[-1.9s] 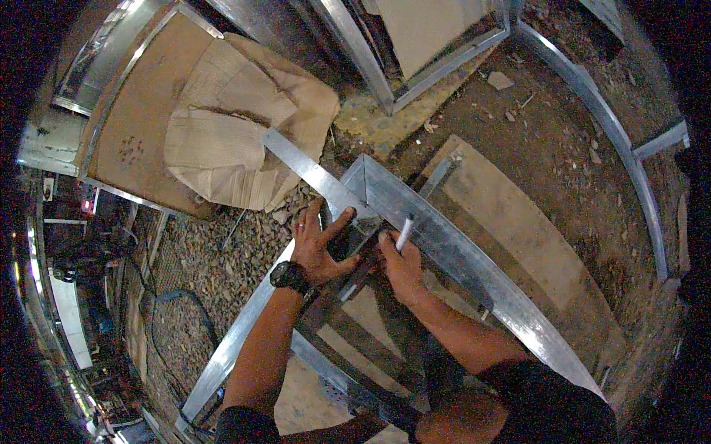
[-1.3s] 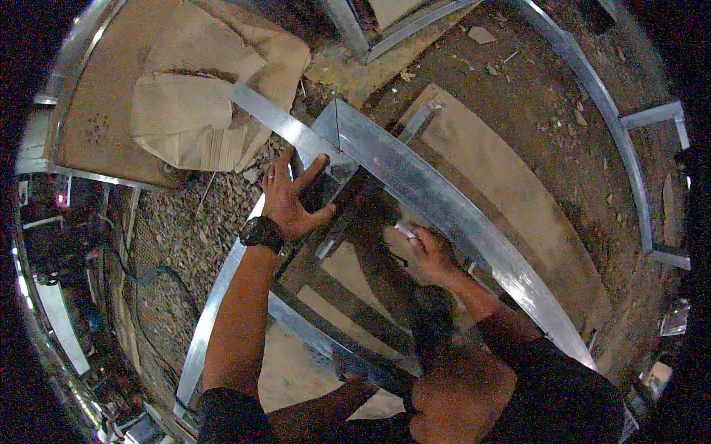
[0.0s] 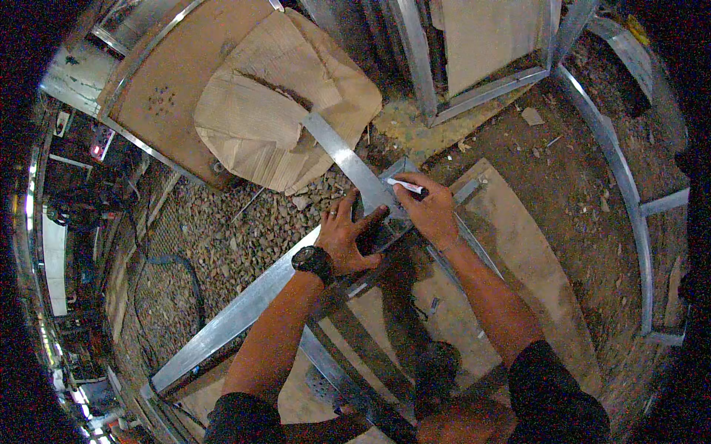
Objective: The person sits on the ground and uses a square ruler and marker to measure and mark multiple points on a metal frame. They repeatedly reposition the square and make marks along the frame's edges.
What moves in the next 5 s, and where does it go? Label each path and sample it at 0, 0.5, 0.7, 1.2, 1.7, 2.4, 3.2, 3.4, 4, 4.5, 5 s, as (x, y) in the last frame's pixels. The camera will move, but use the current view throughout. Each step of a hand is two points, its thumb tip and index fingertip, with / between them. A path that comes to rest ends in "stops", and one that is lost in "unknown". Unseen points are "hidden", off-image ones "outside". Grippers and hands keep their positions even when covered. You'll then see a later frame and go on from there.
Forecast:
metal try square with black handle: (362, 179) (360, 182) (366, 181) (311, 245) (183, 341) (231, 330) (234, 341) stops
white marker pen: (408, 186) (428, 212) (449, 213) (451, 275) (373, 280) (316, 321) (335, 336) stops
left hand: (375, 258)/(385, 209) (377, 258)/(385, 210) (381, 253)/(386, 205) (321, 251)/(310, 219) (197, 326)/(194, 306) (259, 258)/(260, 251) (291, 308)/(281, 272) stops
right hand: (395, 189)/(397, 179) (417, 213)/(418, 203) (435, 213)/(437, 200) (439, 266)/(445, 243) (358, 291)/(342, 267) (314, 346)/(310, 328) (321, 348)/(326, 329) (320, 348)/(325, 329) (321, 348)/(325, 329) (322, 346)/(325, 328) (323, 342)/(327, 324)

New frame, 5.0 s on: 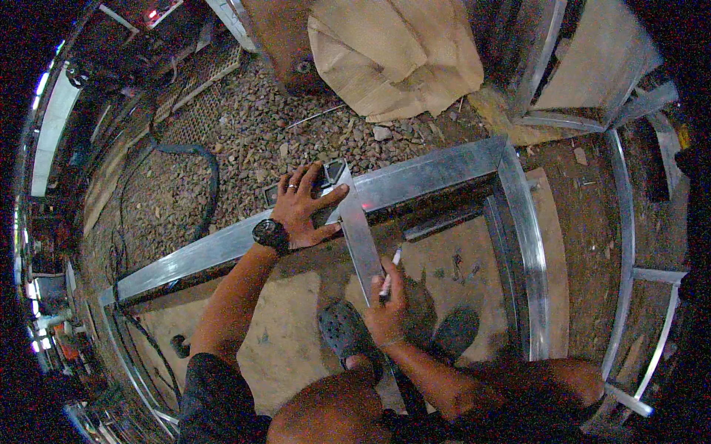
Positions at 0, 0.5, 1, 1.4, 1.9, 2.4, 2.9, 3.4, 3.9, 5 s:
metal try square with black handle: (353, 222) (358, 220) (356, 221) (351, 221) (284, 303) (288, 302) (283, 306) stops
white marker pen: (390, 273) (381, 195) (382, 228) (455, 189) hidden hidden hidden hidden hidden hidden
small bent metal latch piece: (458, 268) (458, 268) (458, 268) (458, 268) (458, 268) (457, 266) (390, 202) (388, 201) (379, 198) (374, 192)
left hand: (337, 228)/(345, 189) (338, 227)/(348, 185) (335, 226)/(348, 186) (331, 193)/(314, 156) (254, 295)/(249, 294) (265, 322)/(265, 335) (283, 289)/(263, 276) (369, 211)/(359, 190) (369, 214)/(359, 196) (370, 218)/(355, 199)
right hand: (374, 277)/(384, 257) (371, 198)/(374, 182) (376, 229)/(372, 216) (443, 201)/(438, 180) (462, 274)/(467, 267) (449, 272)/(454, 265) (399, 205)/(396, 197) (403, 211)/(406, 188) (393, 204)/(394, 186) (384, 191)/(385, 178)

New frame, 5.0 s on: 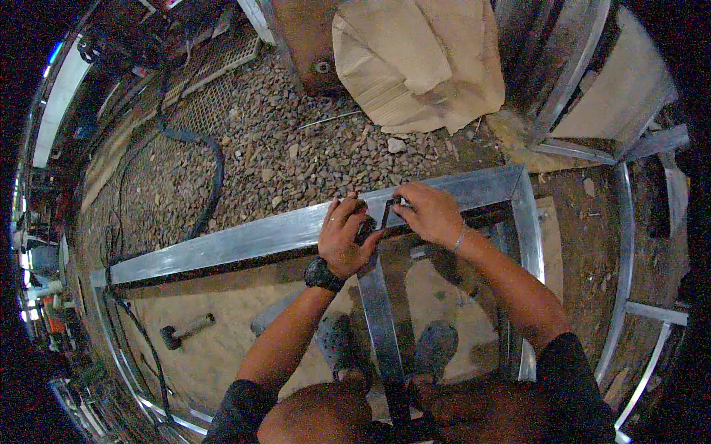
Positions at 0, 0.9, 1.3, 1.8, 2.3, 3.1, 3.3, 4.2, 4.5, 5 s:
white marker pen: hidden hidden hidden hidden (463, 173) (437, 204) (438, 209) (434, 210) (435, 207) (442, 184)
left hand: (380, 235)/(366, 214) (378, 241)/(368, 229) (378, 237)/(371, 227) (376, 238)/(370, 228) (372, 246)/(352, 219) (275, 211)/(273, 211) (275, 209)/(274, 210) (275, 212)/(273, 213) (276, 212)/(274, 213) (278, 204)/(275, 212)
right hand: (397, 210)/(399, 195) (402, 210)/(402, 195) (403, 206)/(403, 193) (402, 207)/(404, 194) (473, 139)/(457, 161) (414, 200)/(429, 203) (413, 204)/(428, 207) (410, 207)/(422, 209) (411, 204)/(424, 208) (428, 180)/(419, 174)

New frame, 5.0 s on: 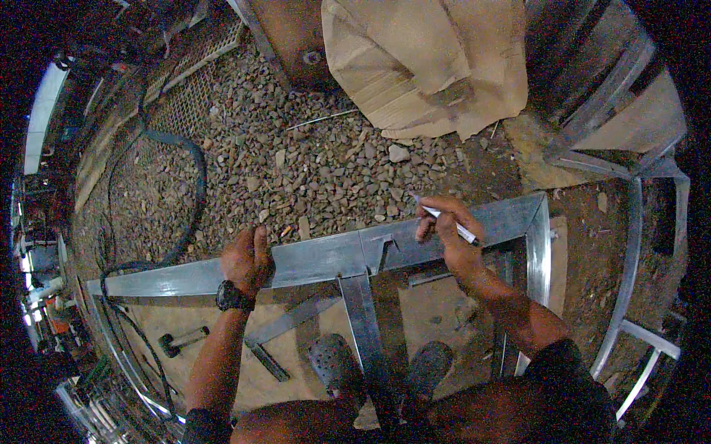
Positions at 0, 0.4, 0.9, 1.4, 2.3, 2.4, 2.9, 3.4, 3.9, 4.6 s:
metal try square with black handle: (278, 326) (278, 326) (278, 326) (274, 325) (268, 325) (261, 334) (219, 312) (377, 250) stops
white marker pen: (449, 222) (446, 215) (431, 231) (413, 246) (430, 235) (426, 235) (459, 217) (427, 321) (417, 320) (416, 321)
small bent metal latch piece: (383, 253) (383, 253) (383, 253) (380, 252) (409, 244) (405, 243) (437, 230) (446, 235) stops
left hand: (260, 230)/(259, 236) (263, 225)/(258, 236) (265, 227)/(259, 231) (269, 337)/(243, 338) (250, 348)/(233, 345) (241, 354)/(223, 348) (178, 294)/(155, 254) (349, 225)/(351, 185) (363, 227)/(357, 186) (362, 227)/(355, 187)
right hand: (433, 218)/(422, 206) (427, 209)/(421, 200) (407, 245)/(411, 220) (401, 256)/(405, 232) (418, 229)/(423, 218) (418, 228)/(421, 217) (460, 214)/(463, 201) (406, 320)/(417, 303) (396, 316)/(407, 306) (393, 316)/(404, 307)

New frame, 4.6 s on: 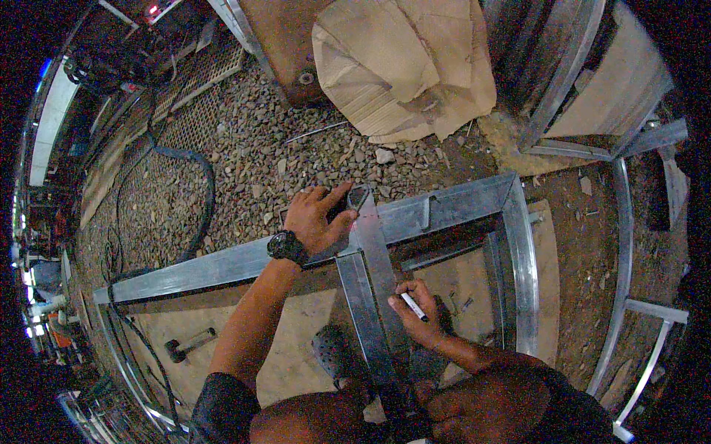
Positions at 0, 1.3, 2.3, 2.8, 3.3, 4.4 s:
white marker pen: (412, 305) (393, 240) (459, 200) (467, 206) (440, 249) (426, 215)
small bent metal latch piece: (427, 211) (427, 211) (427, 211) (427, 211) (427, 211) (404, 226)
right hand: (390, 301)/(399, 292) (387, 243)/(388, 220) (441, 215)/(444, 191) (458, 216)/(460, 194) (433, 251)/(434, 230) (413, 220)/(416, 210)

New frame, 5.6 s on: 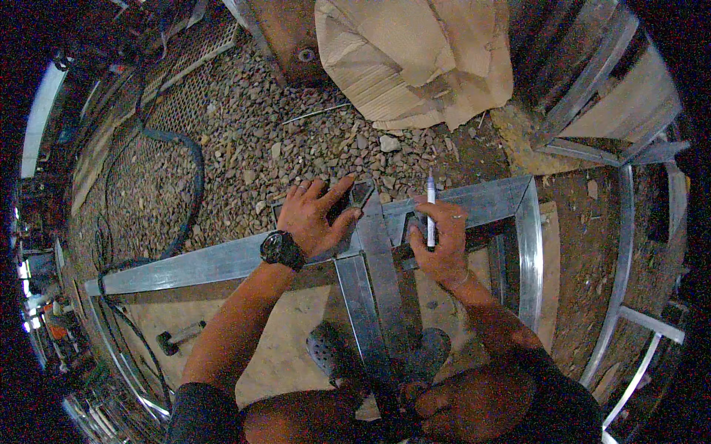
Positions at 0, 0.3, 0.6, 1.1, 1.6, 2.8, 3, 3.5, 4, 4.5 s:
white marker pen: (431, 211) (428, 215) (436, 218) (425, 221) (429, 219) (460, 208) (457, 213) (453, 216) (452, 214) (460, 208)
right hand: (417, 229)/(420, 207) (414, 232)/(418, 211) (411, 247)/(421, 217) (398, 253)/(413, 221) (401, 252)/(417, 219) (431, 207)/(443, 205) (428, 211)/(440, 212) (425, 214)/(440, 218) (425, 214)/(436, 215) (433, 205)/(436, 200)

